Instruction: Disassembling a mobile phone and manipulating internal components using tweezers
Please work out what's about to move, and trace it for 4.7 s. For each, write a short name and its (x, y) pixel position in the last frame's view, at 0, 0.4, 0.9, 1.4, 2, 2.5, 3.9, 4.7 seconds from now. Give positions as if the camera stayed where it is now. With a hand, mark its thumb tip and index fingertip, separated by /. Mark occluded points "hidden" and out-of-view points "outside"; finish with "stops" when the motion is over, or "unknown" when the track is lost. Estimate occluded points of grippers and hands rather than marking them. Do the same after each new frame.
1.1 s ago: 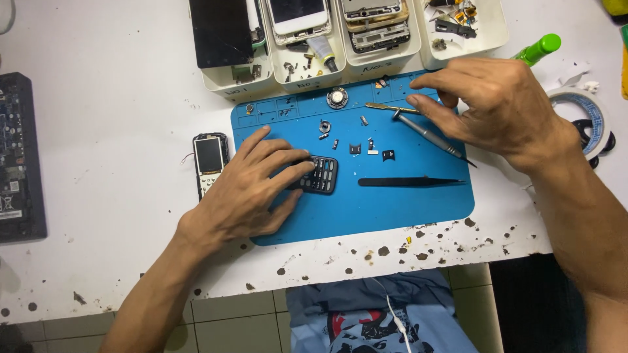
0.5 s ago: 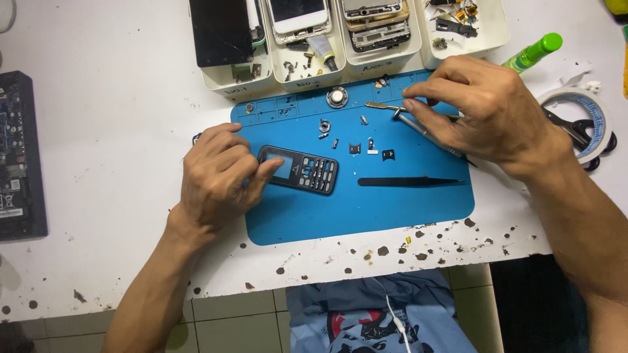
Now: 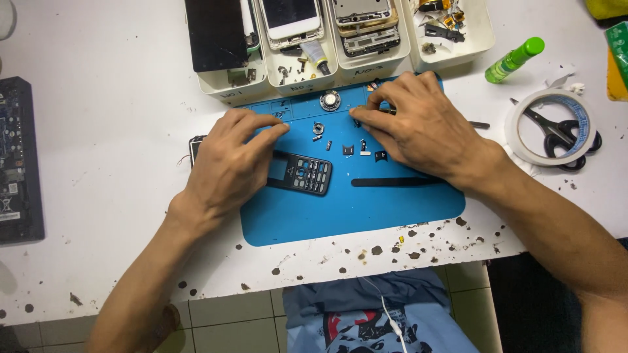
small metal ring: (318, 128) (301, 121) (279, 112) (293, 123) (307, 133) stops
left hand: (272, 138)/(283, 126) (312, 130)/(320, 120) (274, 116)/(281, 107) (301, 136)/(307, 126) (302, 134)/(308, 124) (288, 124)/(292, 114) (236, 81)/(232, 70) (244, 113)/(248, 101)
right hand: (367, 130)/(353, 111) (372, 133)/(373, 121) (405, 85)/(404, 75) (387, 107)/(384, 96) (379, 121)/(359, 107) (380, 109)/(372, 96) (401, 95)/(401, 78) (418, 141)/(411, 103)

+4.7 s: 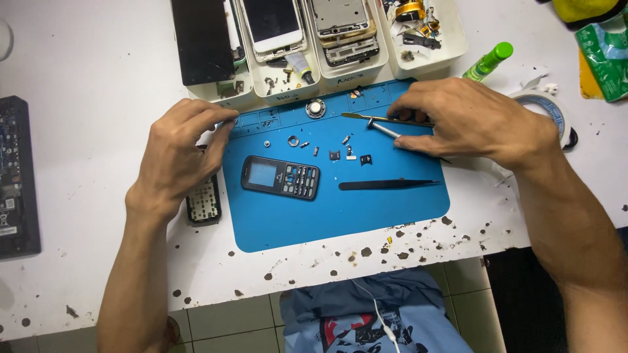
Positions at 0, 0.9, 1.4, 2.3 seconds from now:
gray precision screwdriver: (402, 139) (400, 103) (432, 66) (473, 54)
left hand: (231, 124)/(235, 113) (287, 202)/(300, 166) (280, 208)/(306, 170) (227, 116)/(230, 119)
right hand: (400, 146)/(392, 110) (394, 111)/(386, 90) (416, 70)/(413, 46) (473, 29)/(456, 18)

